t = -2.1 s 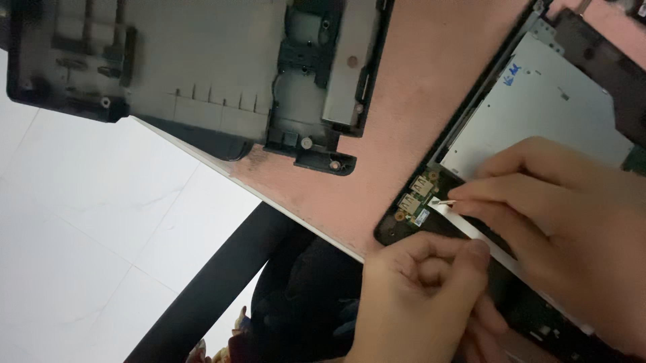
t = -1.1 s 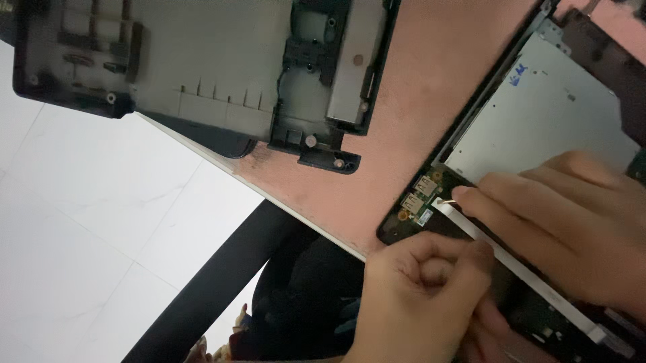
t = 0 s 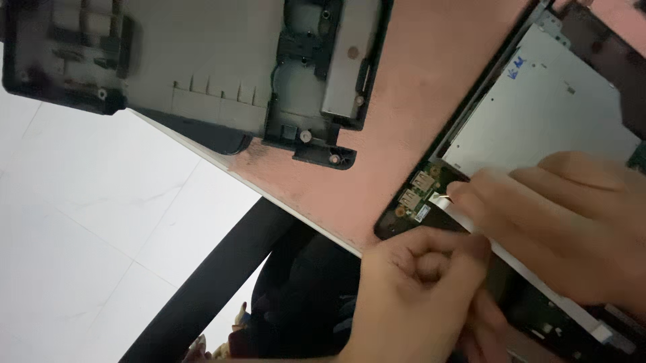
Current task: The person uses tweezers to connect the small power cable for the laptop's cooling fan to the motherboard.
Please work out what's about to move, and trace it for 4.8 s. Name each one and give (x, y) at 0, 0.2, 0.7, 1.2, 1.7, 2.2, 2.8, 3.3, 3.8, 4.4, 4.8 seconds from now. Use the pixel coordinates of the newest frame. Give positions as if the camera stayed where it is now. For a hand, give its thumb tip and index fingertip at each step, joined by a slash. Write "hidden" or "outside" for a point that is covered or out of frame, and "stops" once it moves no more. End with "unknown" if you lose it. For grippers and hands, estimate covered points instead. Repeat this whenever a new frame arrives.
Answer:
gold metal tweezers: (445, 197) (446, 197) (442, 196) (440, 193) (443, 194) (440, 196) (434, 194) (495, 168) (455, 171) (453, 166) (442, 167)
white ribbon cable: (519, 267) (520, 268) (508, 262) (514, 261) (520, 262) (519, 268) (505, 261) (499, 248) stops
left hand: (489, 238)/(497, 280) (489, 257)/(503, 265) (411, 240)/(422, 213) (401, 227)/(429, 201) (381, 221)/(424, 203) (315, 209)/(422, 197) (342, 214)/(388, 215) (384, 237)/(382, 251) (422, 223)/(396, 224) (426, 221)/(398, 202) (426, 208)/(401, 190)
right hand: (494, 262)/(459, 206) (478, 244)/(460, 203) (478, 255)/(457, 209) (474, 246)/(450, 202) (471, 225)/(461, 200) (472, 223)/(457, 199) (478, 224)/(450, 206) (481, 196)/(476, 159) (446, 180)/(464, 203) (461, 184)/(531, 172) (439, 188)/(507, 184)

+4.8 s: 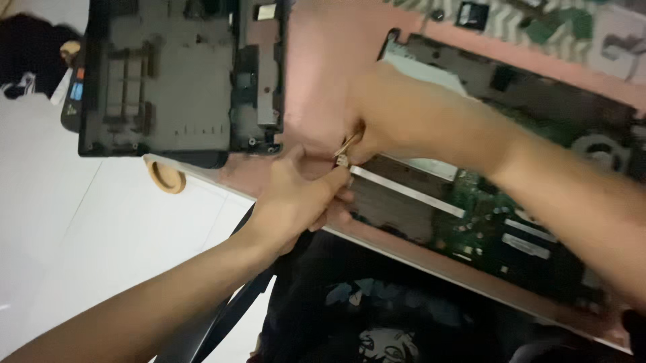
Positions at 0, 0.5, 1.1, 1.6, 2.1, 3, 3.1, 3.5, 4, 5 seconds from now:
gold metal tweezers: (349, 142) (424, 184) (523, 240) (468, 230) (457, 229) (556, 239) (554, 238) (551, 241) (552, 238) (542, 239)
white ribbon cable: (407, 191) (407, 191) (469, 183) (478, 197) (466, 200) (371, 166) stops
left hand: (349, 172)/(336, 168) (429, 230)/(432, 198) (481, 190)/(498, 177) (482, 194)/(498, 189) (486, 191)/(493, 187) (459, 204)/(461, 201) (458, 202)/(458, 200) (462, 203)/(466, 194) (460, 203)/(468, 198) (461, 205)/(456, 214)
right hand: (357, 159)/(386, 140) (496, 183)/(488, 156) (492, 243)/(502, 206) (472, 228)/(468, 206) (455, 228)/(468, 223) (538, 249)/(548, 214) (536, 248)/(546, 215) (531, 250)/(540, 217) (533, 247)/(541, 211) (523, 249)/(533, 214)

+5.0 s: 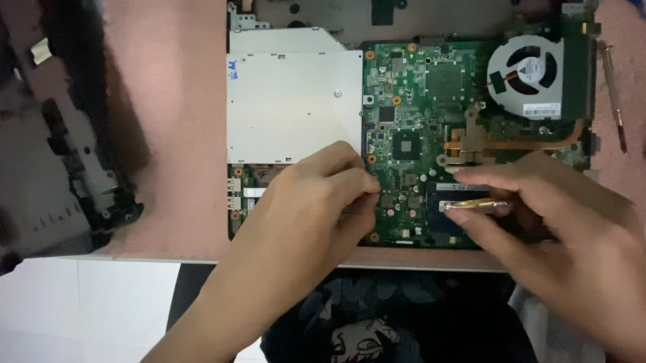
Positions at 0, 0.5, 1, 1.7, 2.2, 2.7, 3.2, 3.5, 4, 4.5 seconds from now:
gold metal tweezers: (474, 205) (473, 206) (422, 230) (402, 230) (400, 233) (398, 236) (399, 235) (392, 239) (388, 241) (449, 220)
white ribbon cable: (255, 193) (353, 195) (251, 192) (256, 192) (309, 191) (311, 191) (333, 190) (326, 190) stops
left hand: (370, 200)/(369, 212) (363, 211)/(373, 183) (349, 211)/(363, 201) (346, 225)/(369, 196) (347, 262)/(323, 197) (352, 255)/(327, 195) (369, 242)/(359, 190) (374, 226)/(370, 199) (384, 230)/(373, 197) (334, 250)/(329, 176)
right hand: (456, 223)/(458, 176) (456, 226)/(451, 170) (425, 235)/(402, 203) (418, 232)/(381, 193) (422, 238)/(388, 203) (417, 239)/(386, 201) (420, 233)/(387, 203) (406, 242)/(391, 216) (397, 227)/(391, 213) (475, 219)/(428, 198)

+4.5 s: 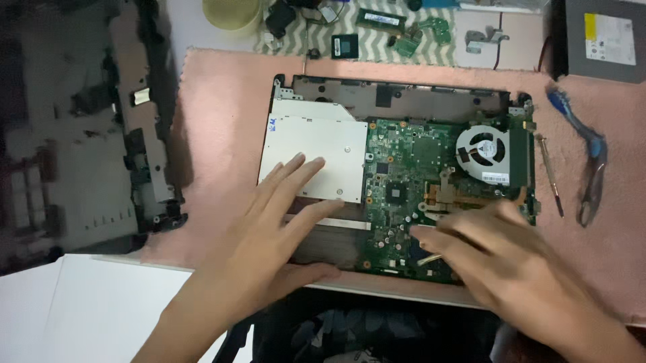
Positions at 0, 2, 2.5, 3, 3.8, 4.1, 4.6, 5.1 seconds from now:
gold metal tweezers: (432, 259) hidden hidden hidden hidden hidden (404, 69) (393, 74)
mint green plastic tool: hidden hidden (367, 201) (341, 123) (292, 75) (323, 97) hidden hidden

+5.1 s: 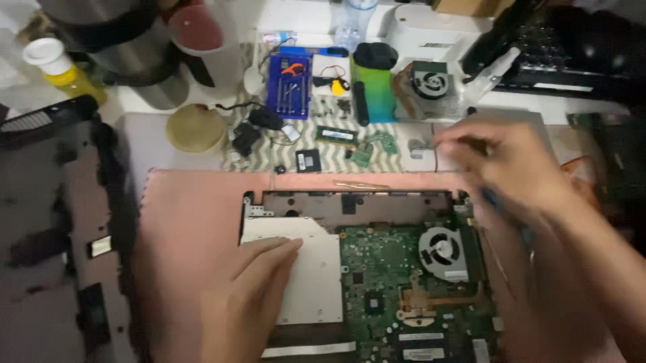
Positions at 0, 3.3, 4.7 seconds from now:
open laptop base with motherboard: (368, 284) (368, 284) (345, 263)
left hand: (289, 263)/(299, 250) outside/(95, 344) (269, 293)/(232, 245)
right hand: (446, 158)/(431, 147) (463, 199)/(444, 177) outside

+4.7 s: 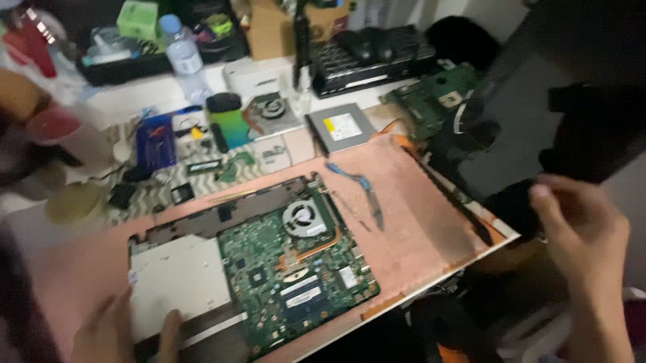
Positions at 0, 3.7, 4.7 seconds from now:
open laptop base with motherboard: (252, 270) outside (26, 269)
black laptop screen panel: (560, 111) (411, 213) (282, 281)
left hand: (177, 319)/(131, 291) outside outside
right hand: (540, 194)/(544, 186) (470, 283)/(480, 227) (272, 327)/(291, 339)

